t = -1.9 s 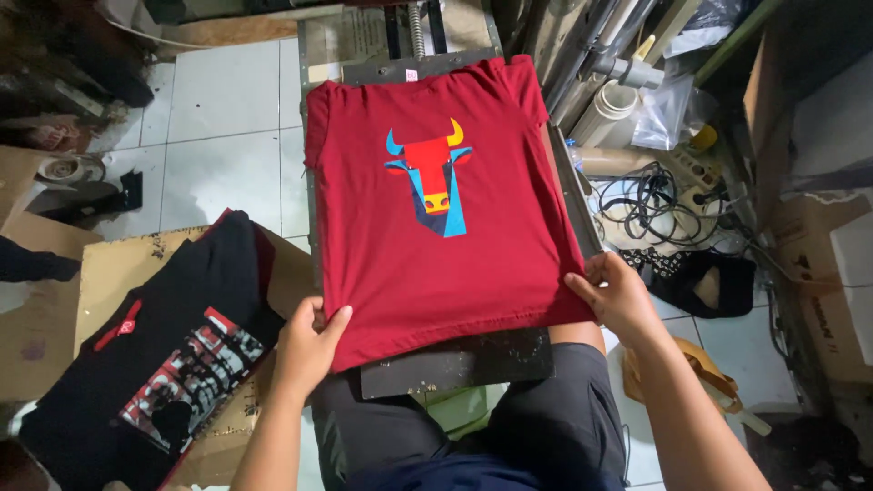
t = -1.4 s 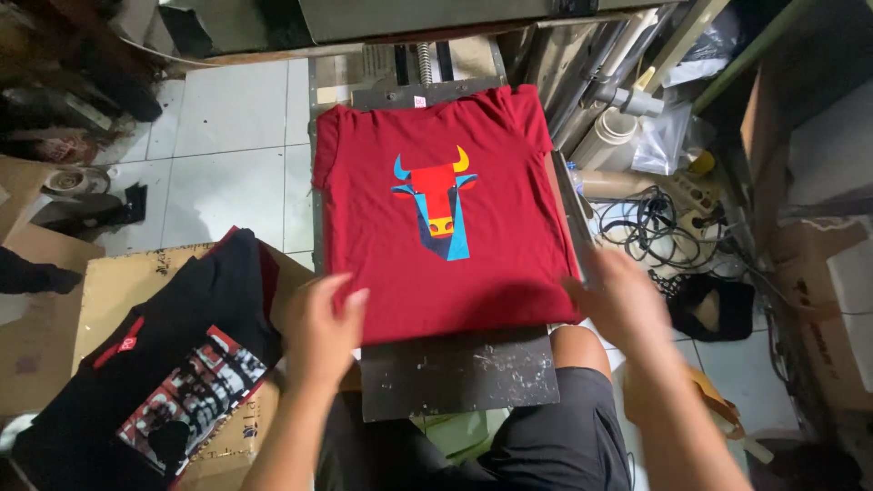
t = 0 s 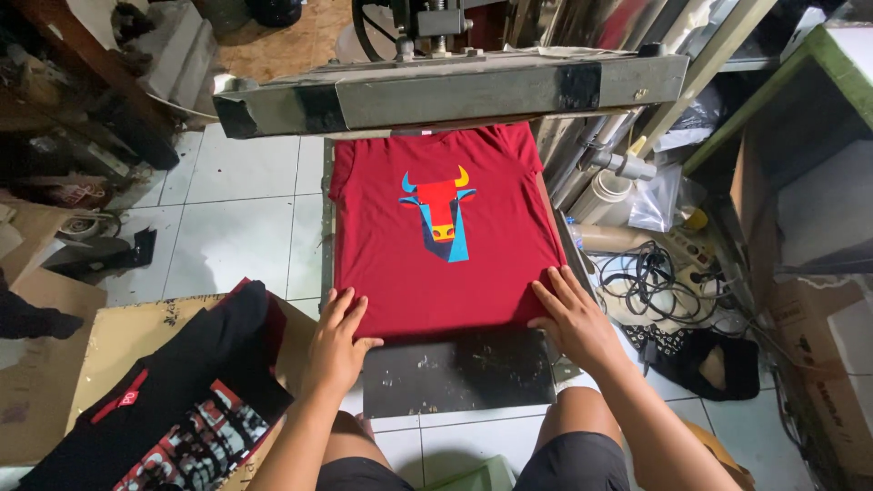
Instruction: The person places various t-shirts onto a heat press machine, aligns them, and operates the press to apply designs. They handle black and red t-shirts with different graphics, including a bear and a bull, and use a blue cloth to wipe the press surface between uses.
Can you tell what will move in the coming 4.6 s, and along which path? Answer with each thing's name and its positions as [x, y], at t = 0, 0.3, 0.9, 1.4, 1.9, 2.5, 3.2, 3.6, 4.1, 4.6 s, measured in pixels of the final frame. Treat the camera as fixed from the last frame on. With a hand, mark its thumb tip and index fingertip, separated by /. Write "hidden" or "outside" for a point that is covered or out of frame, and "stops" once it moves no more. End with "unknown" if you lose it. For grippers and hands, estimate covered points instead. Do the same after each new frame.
red t-shirt with bull print: [439, 232] [440, 231] [450, 214] hidden hidden hidden hidden hidden hidden hidden
heat press handle wrapped in blue cloth: hidden hidden hidden outside outside outside outside outside [485, 218] [482, 250]
gray heat press upper platen: [450, 93] [450, 93] [450, 93] [450, 93] [450, 93] [450, 88] [447, 81] [482, 151] [448, 183] [445, 200]
left hand: [383, 341]/[366, 300] [386, 335]/[367, 293] [404, 304]/[392, 268] [442, 117]/[430, 86] unknown
right hand: [528, 326]/[533, 282] [528, 319]/[534, 276] [490, 292]/[493, 260] [504, 125]/[497, 88] unknown

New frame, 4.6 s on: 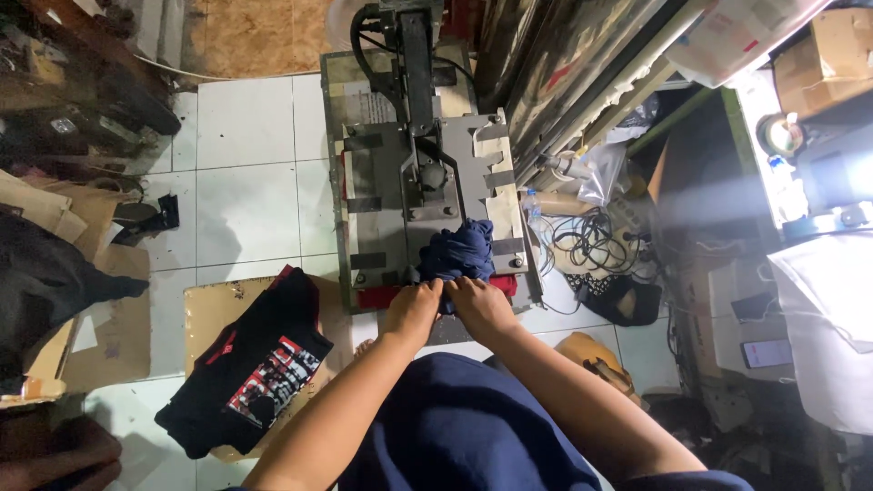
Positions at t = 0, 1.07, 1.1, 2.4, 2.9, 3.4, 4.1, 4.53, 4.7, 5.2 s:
red t-shirt with bull print: [378, 296] [378, 296] [378, 296] [378, 296] [378, 296] [378, 296] [437, 281] [438, 300] [436, 299] [430, 295]
heat press handle wrapped in blue cloth: [454, 263] [454, 258] [455, 257] outside [459, 2] hidden hidden hidden hidden hidden
gray heat press upper platen: [430, 205] [433, 203] [433, 202] [435, 192] stops
left hand: [435, 314]/[434, 294] [444, 317]/[434, 288] [446, 316]/[433, 285] outside [390, 265]/[392, 250] [413, 280]/[408, 261] [372, 248]/[357, 252] [383, 285]/[374, 282] [379, 288]/[372, 285] [372, 277]/[369, 275]
right hand: [455, 310]/[452, 290] [462, 313]/[458, 285] [463, 313]/[459, 282] outside [533, 218]/[530, 214] [443, 278]/[442, 257] [494, 232]/[501, 232] [499, 271]/[503, 273] [497, 270]/[500, 273] [493, 264]/[494, 263]

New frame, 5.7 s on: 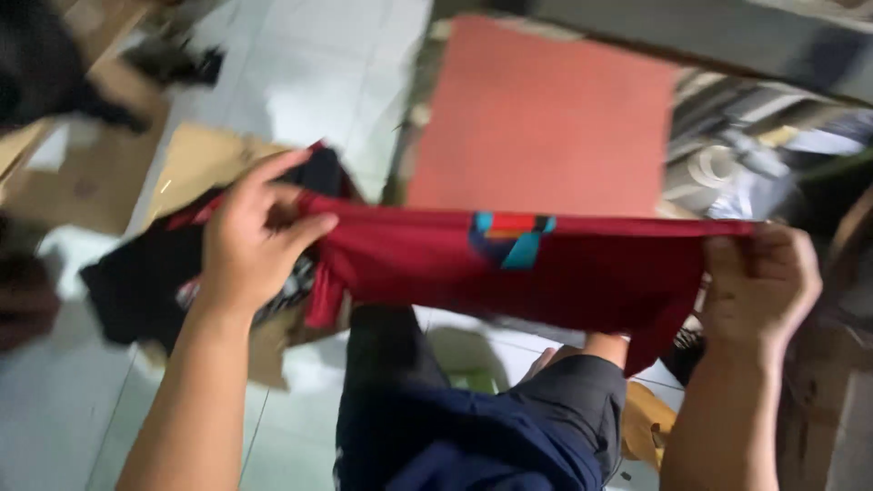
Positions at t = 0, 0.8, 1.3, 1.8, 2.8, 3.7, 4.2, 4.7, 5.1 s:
red t-shirt with bull print: [511, 252] [138, 280] [98, 174] [211, 185] stops
black t-shirt with red and white graphic: [170, 280] [170, 280] [170, 280] [232, 284] [179, 273] [551, 178] [531, 199] [561, 217] [595, 180]
left hand: [332, 220]/[302, 156] outside outside [184, 311]/[173, 311] [93, 333]/[80, 329] [436, 211]/[440, 208] [439, 195]/[426, 196] [421, 181]/[420, 174] [496, 119]/[479, 44]
right hand: [716, 240]/[749, 244] [347, 195]/[336, 180] [264, 107]/[241, 89] [312, 234]/[314, 222] [265, 260]/[262, 251] [656, 256]/[657, 259] [601, 254]/[617, 249] [735, 249]/[744, 237] [719, 180]/[779, 134]

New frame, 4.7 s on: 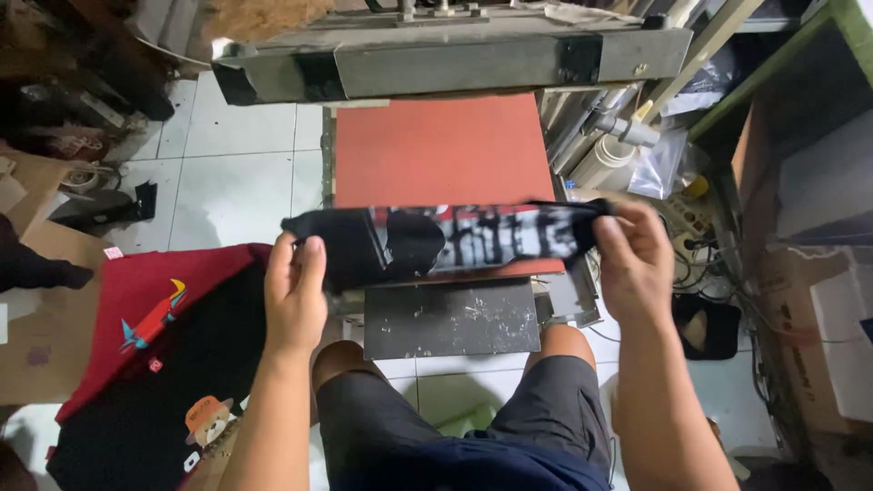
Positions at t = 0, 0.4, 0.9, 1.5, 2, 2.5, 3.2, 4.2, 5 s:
black t-shirt with red and white graphic: [450, 240] [458, 202] [440, 228] [458, 240] [450, 192] [448, 223] [447, 213] [453, 261] [463, 275]
sliding lower platen with red pad: [443, 177] [443, 177] [443, 177] [443, 177] [443, 177] [443, 177] [443, 188] [447, 235] [446, 250]
left hand: [316, 248]/[318, 241] [351, 180]/[315, 126] [374, 262]/[366, 262] [327, 219]/[334, 200] [375, 222]/[354, 221] [373, 290]/[355, 279] [356, 272]/[350, 281] [347, 332]/[314, 314] [314, 278]/[331, 269]
right hand: [606, 220]/[610, 208] [570, 168]/[598, 119] [527, 236]/[533, 244] [567, 209]/[598, 156] [526, 221]/[542, 199] [542, 258]/[552, 241] [549, 252]/[552, 260] [561, 311]/[577, 300] [601, 262]/[612, 232]

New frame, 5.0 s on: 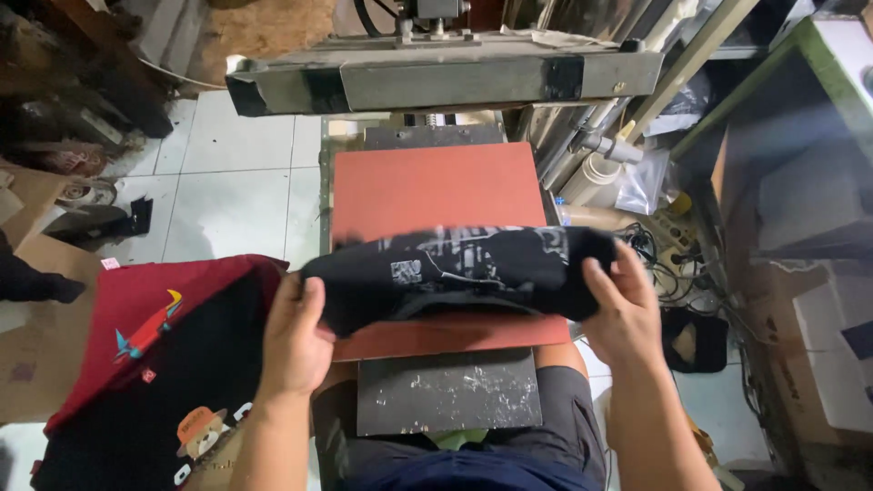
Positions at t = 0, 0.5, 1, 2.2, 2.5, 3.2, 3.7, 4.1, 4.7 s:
black t-shirt with red and white graphic: [457, 276] [443, 199] [442, 240] [444, 246] [443, 250] [442, 243] [436, 213] [436, 212] [440, 204]
sliding lower platen with red pad: [442, 225] [442, 225] [442, 225] [442, 225] [439, 238] [435, 223] [434, 197] [439, 182] [439, 182]
left hand: [314, 274]/[330, 267] [296, 172]/[310, 164] [354, 276]/[343, 279] [404, 345]/[395, 307] [360, 361]/[345, 327] [363, 350]/[343, 317] [363, 302]/[343, 271] [389, 285]/[378, 258] [426, 276]/[418, 248]
right hand: [588, 262]/[597, 234] [564, 189]/[583, 149] [534, 273]/[541, 265] [502, 336]/[508, 294] [539, 350]/[548, 314] [540, 336]/[545, 306] [529, 291]/[536, 262] [491, 282]/[501, 242] [469, 272]/[470, 243]

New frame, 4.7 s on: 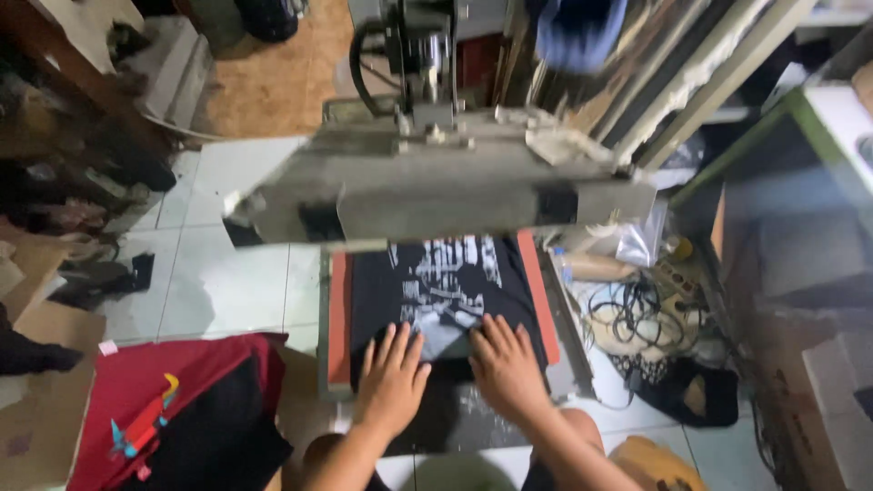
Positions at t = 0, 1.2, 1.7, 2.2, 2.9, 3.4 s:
heat press handle wrapped in blue cloth: [580, 30] outside outside [468, 61] [482, 280] [476, 312]
gray heat press upper platen: [439, 184] [451, 99] [448, 85] [444, 139] [433, 171] [440, 221]

